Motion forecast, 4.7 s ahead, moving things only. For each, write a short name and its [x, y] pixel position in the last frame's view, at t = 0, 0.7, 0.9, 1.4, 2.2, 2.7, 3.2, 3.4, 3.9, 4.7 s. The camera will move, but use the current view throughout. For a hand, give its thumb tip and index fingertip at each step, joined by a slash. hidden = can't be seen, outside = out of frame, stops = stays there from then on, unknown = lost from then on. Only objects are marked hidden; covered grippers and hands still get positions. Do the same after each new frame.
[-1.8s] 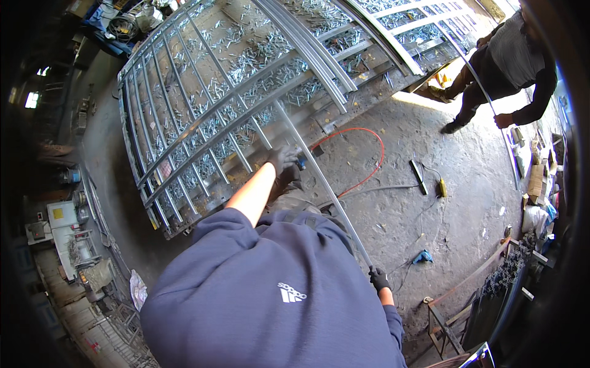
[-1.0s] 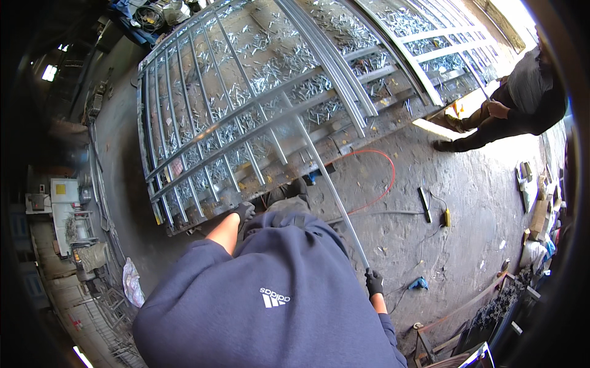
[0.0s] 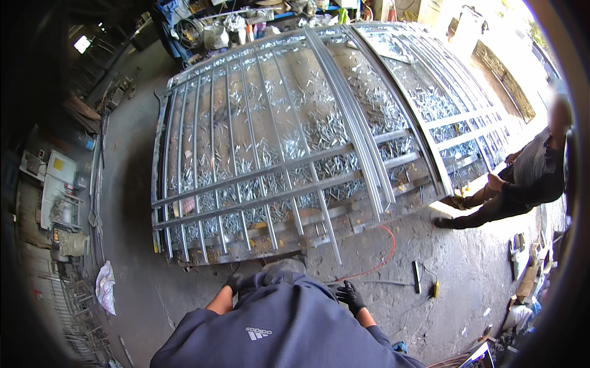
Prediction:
long galvanized steel tube: [306, 152] [305, 143] [304, 142] [305, 146] [299, 129] stops
long galvanized steel tube: [347, 124] [347, 124] [347, 124] [347, 124] [347, 124] [346, 127] [349, 194] [348, 216] [351, 261] [355, 268]
left hand: [248, 280]/[245, 281] [245, 272]/[240, 272] [244, 274]/[239, 272] [238, 265]/[238, 269] [238, 276]/[240, 277] [262, 255]/[264, 255] [345, 265]/[345, 269] [357, 259]/[356, 260] [353, 227]/[357, 231] [348, 225]/[349, 231]
right hand: [347, 282]/[344, 281] [340, 258]/[338, 260] [339, 257]/[337, 260] [340, 259]/[336, 262] [377, 209]/[377, 190] [383, 206]/[374, 211] [375, 337]/[375, 338] [381, 343]/[375, 350] [373, 358]/[370, 364] [377, 349]/[374, 355]

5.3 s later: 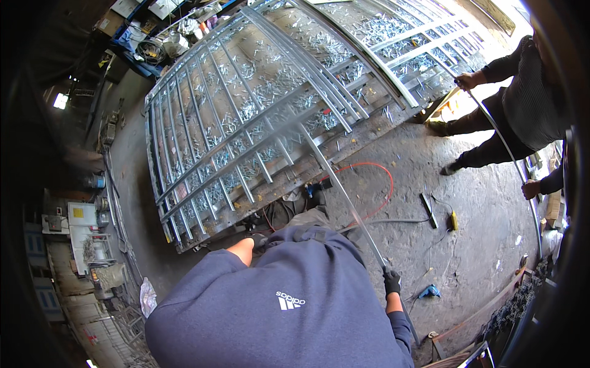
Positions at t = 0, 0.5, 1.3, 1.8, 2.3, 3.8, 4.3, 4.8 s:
long galvanized steel tube: [348, 201] [330, 172] [304, 129] [283, 100] [282, 96] [276, 90] stops
left hand: [270, 240]/[268, 243] [282, 194]/[283, 197] [266, 227]/[265, 227] [263, 219]/[263, 220] [260, 218]/[260, 220] [252, 223]/[255, 227] [260, 237]/[260, 236] [274, 202]/[277, 205]
right hand: [386, 271]/[386, 277] [379, 263]/[378, 269] [357, 223]/[355, 223] [336, 180]/[335, 186] [336, 179]/[336, 187] [325, 159]/[323, 162] [341, 129]/[346, 119] [345, 136]/[345, 141]

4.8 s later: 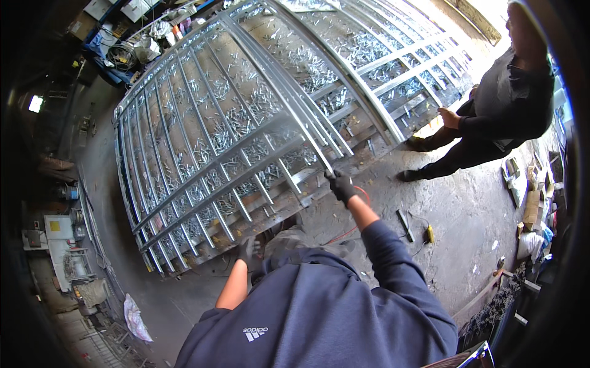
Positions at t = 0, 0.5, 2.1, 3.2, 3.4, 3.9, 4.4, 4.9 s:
long galvanized steel tube: [279, 97] [332, 193] [357, 233] [305, 149] [298, 140] [285, 121] [284, 114] [283, 111]
left hand: [253, 236]/[257, 238] [342, 214]/[341, 218] [314, 179]/[318, 183] [261, 237]/[263, 241] [251, 240]/[254, 244] [256, 251]/[255, 249] [250, 239]/[251, 241] [254, 234]/[255, 235]
right hand: [327, 173]/[326, 177] [399, 301]/[406, 301] [395, 305]/[394, 307] [342, 219]/[342, 210] [335, 178]/[334, 170] [340, 204]/[340, 210] [340, 204]/[338, 210] [338, 209]/[336, 211]

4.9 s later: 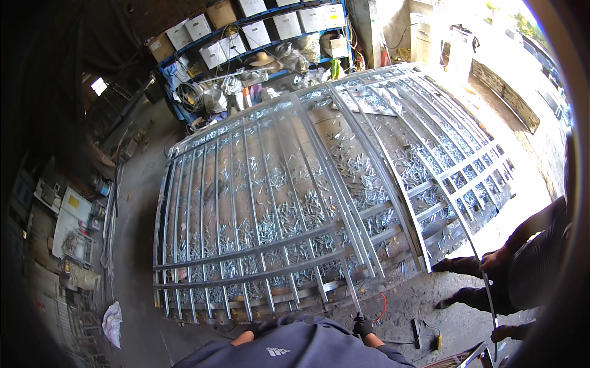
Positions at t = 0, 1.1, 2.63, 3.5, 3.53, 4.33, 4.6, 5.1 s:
long galvanized steel tube: [332, 182] [332, 182] [339, 196] [376, 293] [379, 305] [380, 321] [379, 324] [388, 325]
left hand: [272, 319]/[272, 319] [261, 322]/[261, 325] [266, 329]/[268, 331] [368, 327]/[367, 333] [370, 326]/[369, 331] [374, 272]/[377, 276] [372, 273]/[374, 275] [364, 293]/[365, 294]
right hand: [356, 317]/[354, 318] [356, 303]/[354, 309] [360, 258]/[360, 258] outside outside outside outside outside

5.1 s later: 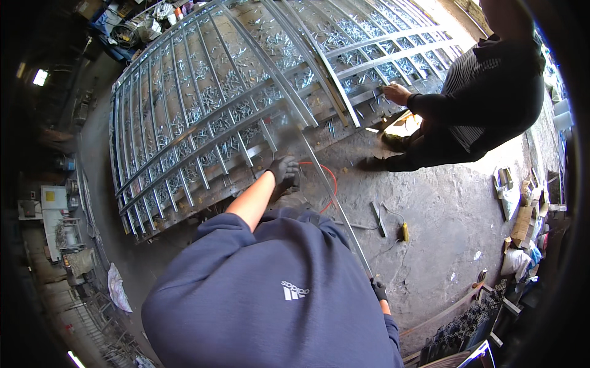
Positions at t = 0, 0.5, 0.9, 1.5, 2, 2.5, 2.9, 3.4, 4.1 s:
long galvanized steel tube: [336, 201] [333, 199] [325, 181] [302, 137] [303, 146] [282, 104] [275, 92] [266, 73] [267, 76]
long galvanized steel tube: [271, 70] [271, 70] [271, 70] [268, 68] [248, 61] [238, 74] [236, 69] [236, 70] [243, 67]
long galvanized steel tube: [277, 69] [277, 69] [277, 69] [273, 67] [251, 63] [235, 78] [234, 74] [234, 80] [234, 80]
left hand: [293, 157]/[296, 160] [253, 222]/[254, 217] [253, 189]/[256, 194] [299, 123]/[304, 128] [277, 114]/[282, 117] [262, 133]/[266, 136] [266, 140]/[264, 143] [271, 150]/[270, 152] [282, 148]/[288, 148]
right hand: [373, 282]/[371, 283] [363, 265]/[359, 270] [364, 265]/[361, 273] [348, 232]/[345, 239] [352, 262]/[357, 266] [318, 171]/[317, 170] [317, 168]/[315, 174] [300, 139]/[299, 143] [274, 136]/[274, 140]

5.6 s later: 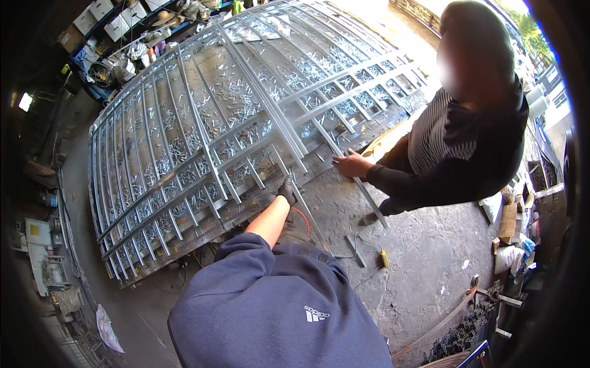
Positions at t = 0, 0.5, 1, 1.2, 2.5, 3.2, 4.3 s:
long galvanized steel tube: [309, 216] [313, 224] [322, 229] [322, 225] [260, 132] [262, 130] [252, 117]
left hand: [288, 174]/[295, 180] [286, 174]/[293, 179] [229, 229]/[235, 231] [224, 252]/[228, 254] [216, 233]/[220, 236] [203, 207]/[208, 211] [202, 201]/[205, 202]
right hand: [368, 324]/[367, 331] [372, 325]/[371, 333] [368, 304]/[367, 310] [368, 295]/[367, 301] [307, 204]/[305, 207] [301, 213]/[303, 209] [288, 178]/[288, 187]

